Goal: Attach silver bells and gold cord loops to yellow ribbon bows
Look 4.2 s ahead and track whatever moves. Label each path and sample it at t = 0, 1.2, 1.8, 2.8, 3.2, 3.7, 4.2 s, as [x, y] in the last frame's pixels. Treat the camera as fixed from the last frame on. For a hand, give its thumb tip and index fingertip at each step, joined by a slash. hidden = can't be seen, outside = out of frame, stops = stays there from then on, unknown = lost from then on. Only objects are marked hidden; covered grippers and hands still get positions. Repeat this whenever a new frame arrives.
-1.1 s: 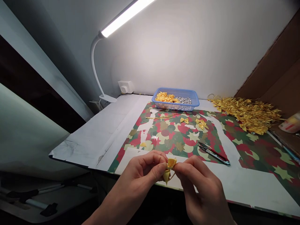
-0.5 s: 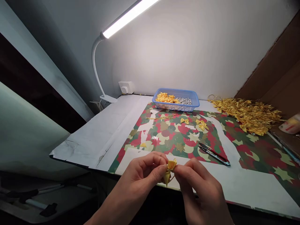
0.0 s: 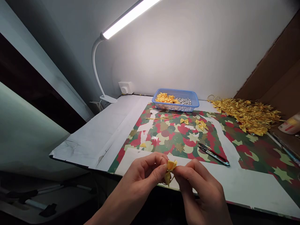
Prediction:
left hand: [171, 161]/[172, 175] [170, 161]/[171, 176] [171, 161]/[172, 174] [173, 161]/[173, 176] [172, 161]/[172, 176] [174, 167]/[173, 181] [169, 172]/[171, 179]
right hand: [181, 177]/[172, 177] [183, 177]/[173, 174] [182, 175]/[172, 175] [180, 176]/[172, 177] [179, 173]/[172, 178] [178, 174]/[178, 168] [179, 170]/[179, 184]

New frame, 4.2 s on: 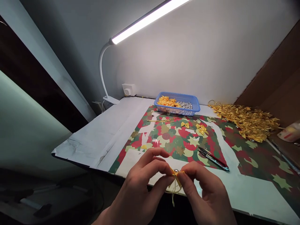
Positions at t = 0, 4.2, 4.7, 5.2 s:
yellow ribbon bow with bell and cord loop: [175, 175] [167, 175] [169, 176] [170, 177]
left hand: [170, 174]/[172, 181] [168, 170]/[168, 180] [168, 170]/[167, 184] [170, 172]/[168, 187]
right hand: [180, 173]/[179, 187] [176, 183]/[169, 181] [178, 184]/[172, 181] [180, 184]/[172, 184]

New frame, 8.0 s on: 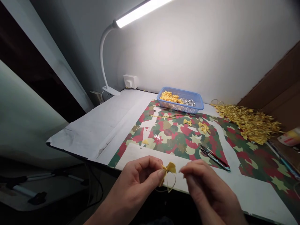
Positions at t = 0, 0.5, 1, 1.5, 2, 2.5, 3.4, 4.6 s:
sewing needle with thread: hidden [178, 172] [186, 167] [181, 166] [184, 166] [187, 165] [183, 171] [176, 172]
left hand: [168, 168]/[165, 178] [171, 172]/[169, 185] [172, 170]/[167, 182] [172, 171]/[168, 183] [172, 173]/[170, 185] [171, 172]/[170, 183] [170, 167]/[167, 179] [173, 169]/[167, 181]

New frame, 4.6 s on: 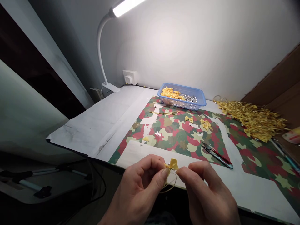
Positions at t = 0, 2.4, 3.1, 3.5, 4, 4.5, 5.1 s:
yellow ribbon bow with bell and cord loop: [171, 167] [176, 166] [176, 171] [173, 172] [169, 163] stops
sewing needle with thread: [177, 171] hidden hidden hidden [200, 158] outside [245, 146]
left hand: [173, 168]/[167, 179] [175, 166]/[173, 178] [179, 172]/[175, 183] [177, 175]/[171, 170] [168, 157]/[167, 156] [167, 158]/[167, 167] [164, 162]/[169, 169]

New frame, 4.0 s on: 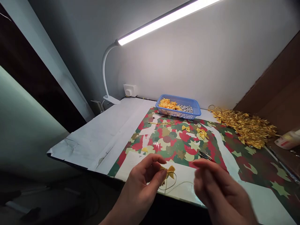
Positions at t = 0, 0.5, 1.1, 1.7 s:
yellow ribbon bow with bell and cord loop: [168, 173] [168, 174] [168, 174] [162, 164]
sewing needle with thread: [195, 166] [282, 167] [236, 153] [236, 159]
left hand: [167, 167]/[166, 166] [166, 168]/[166, 177] [163, 172]/[168, 179] [155, 167]/[162, 168]
right hand: [201, 172]/[191, 168] [278, 174]/[254, 178] [245, 152]/[244, 144] [246, 164]/[239, 156]

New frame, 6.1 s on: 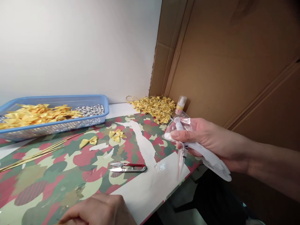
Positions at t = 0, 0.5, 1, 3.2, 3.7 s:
clear plastic bag of white pieces: [179, 133] [179, 133] [179, 133] [136, 192] outside
right hand: [171, 148]/[171, 134] [171, 169]/[166, 134] [162, 159]/[152, 136] [218, 166]/[204, 151] unknown

